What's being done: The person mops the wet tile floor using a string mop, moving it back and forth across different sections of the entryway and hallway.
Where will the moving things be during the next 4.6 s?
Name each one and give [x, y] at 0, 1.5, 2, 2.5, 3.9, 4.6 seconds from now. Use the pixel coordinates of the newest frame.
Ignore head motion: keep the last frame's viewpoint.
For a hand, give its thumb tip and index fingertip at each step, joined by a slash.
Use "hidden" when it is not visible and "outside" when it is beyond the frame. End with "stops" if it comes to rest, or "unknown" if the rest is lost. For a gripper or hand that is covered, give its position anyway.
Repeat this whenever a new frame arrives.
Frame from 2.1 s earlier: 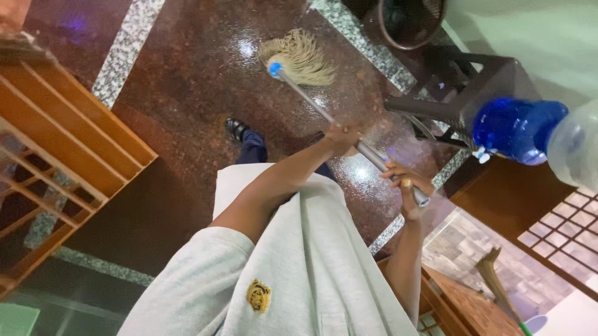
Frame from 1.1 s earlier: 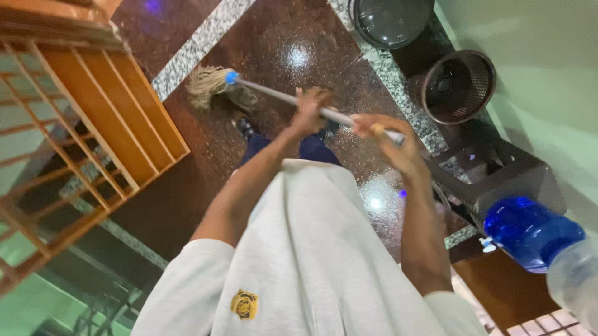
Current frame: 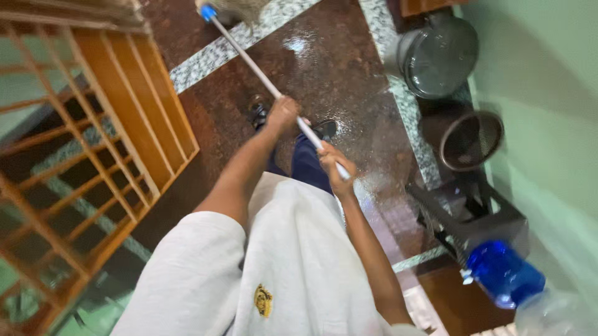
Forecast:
string mop with grey handle and blue cap: [245, 58] [272, 143] [290, 138] [222, 117] [206, 122] [359, 121]
left hand: [303, 124]/[296, 119] [336, 202]/[338, 196] [347, 189]/[347, 188] [270, 137]/[266, 133] [267, 157]/[265, 152] [384, 182]/[383, 178]
right hand: [327, 158]/[321, 161] [384, 245]/[368, 247] [403, 225]/[391, 225] [312, 159]/[303, 165] [288, 201]/[283, 203] [444, 240]/[427, 235]

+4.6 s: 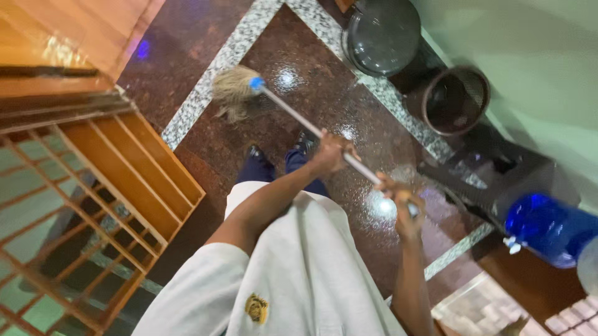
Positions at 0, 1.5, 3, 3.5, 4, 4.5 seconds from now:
string mop with grey handle and blue cap: [290, 111] outside [258, 67] [193, 102] [79, 116] [96, 143]
left hand: [351, 163]/[348, 159] [234, 9]/[233, 3] [319, 127]/[322, 124] [276, 163]/[278, 156] [175, 130]/[175, 129] [187, 143]/[184, 141]
right hand: [397, 197]/[383, 198] [189, 6]/[190, 8] [290, 176]/[296, 169] [238, 191]/[243, 192] [125, 158]/[135, 164] [168, 199]/[159, 194]

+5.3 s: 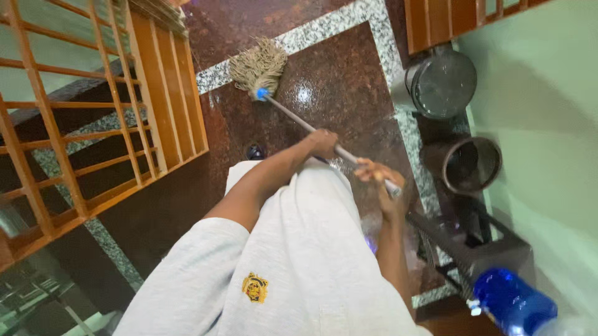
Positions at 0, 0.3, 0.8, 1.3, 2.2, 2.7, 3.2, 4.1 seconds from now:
string mop with grey handle and blue cap: [290, 114] [231, 116] [218, 130] [327, 176] [353, 204] [233, 164] [234, 179] [407, 230]
left hand: [337, 158]/[331, 148] [278, 151]/[278, 148] [261, 161]/[256, 159] [351, 203]/[350, 195] [369, 262]/[370, 256] [277, 191]/[276, 188] [271, 192]/[274, 189] [407, 244]/[412, 244]
right hand: [375, 174]/[363, 178] [291, 177]/[290, 184] [267, 208]/[265, 205] [399, 263]/[393, 260] outside/[398, 328] [296, 234]/[292, 237] [293, 248]/[289, 247] outside

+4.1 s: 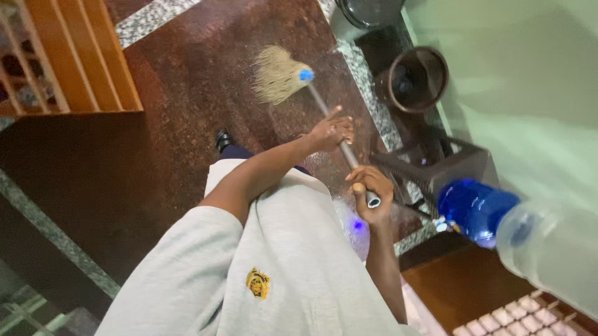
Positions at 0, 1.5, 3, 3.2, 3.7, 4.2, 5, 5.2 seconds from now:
string mop with grey handle and blue cap: [319, 99] [161, 109] [372, 103] [327, 106] [215, 89] [275, 167] [349, 269] [335, 235]
left hand: [342, 142]/[348, 140] [217, 146]/[214, 137] [366, 162]/[366, 153] [331, 170]/[336, 167] [238, 136]/[239, 128] [289, 195]/[288, 189] [320, 271]/[309, 274] [308, 253]/[300, 252]
right hand: [348, 181]/[352, 191] [223, 147]/[219, 147] [397, 187]/[382, 189] [381, 205]/[364, 204] [254, 165]/[250, 160] [301, 251]/[297, 246] [298, 335]/[310, 327] [297, 323]/[302, 313]

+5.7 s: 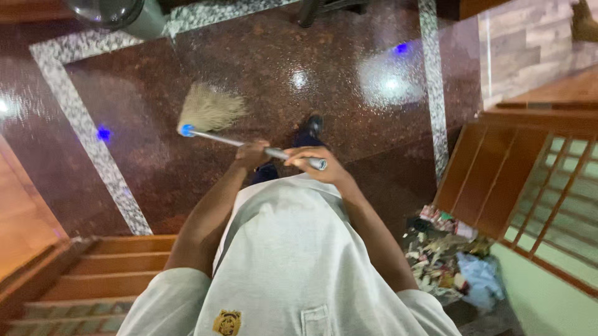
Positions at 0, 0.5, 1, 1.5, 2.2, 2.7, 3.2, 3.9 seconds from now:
string mop with grey handle and blue cap: [217, 138] [221, 117] outside outside [289, 33] [287, 117] [368, 226] [366, 269]
left hand: [274, 153]/[267, 151] [268, 116]/[263, 116] outside outside [296, 91]/[291, 83] [291, 160]/[284, 154] [354, 236]/[351, 235] [322, 280]/[327, 274]
right hand: [296, 164]/[290, 162] [286, 97]/[284, 99] outside [338, 25]/[332, 8] [291, 123]/[290, 120] [291, 216]/[289, 210] [365, 318]/[361, 315] [339, 334]/[340, 332]

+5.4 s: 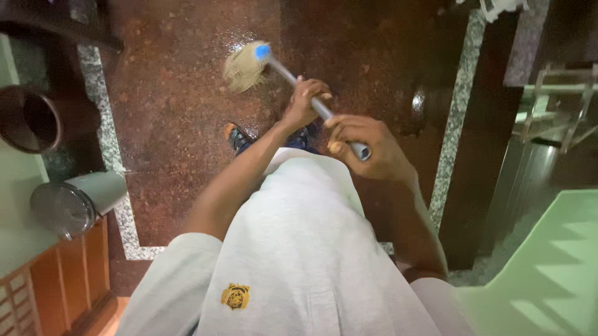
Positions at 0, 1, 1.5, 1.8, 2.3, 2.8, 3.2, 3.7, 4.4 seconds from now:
string mop with grey handle and blue cap: [282, 72] [244, 110] [167, 133] [189, 130] [302, 85] [326, 104] [239, 103] [176, 133] [334, 174]
left hand: [324, 100]/[322, 94] [284, 153]/[285, 146] [221, 142]/[219, 135] [240, 139]/[237, 139] [324, 123]/[327, 109] [331, 146]/[335, 143] [268, 139]/[266, 140] [214, 159]/[212, 150] [337, 181]/[340, 178]
right hand: [334, 148]/[332, 148] [301, 180]/[297, 180] [211, 165]/[211, 165] [253, 171]/[253, 167] [348, 166]/[351, 155] [343, 197]/[343, 192] [273, 186]/[269, 185] [213, 204]/[212, 198] [322, 263]/[332, 254]

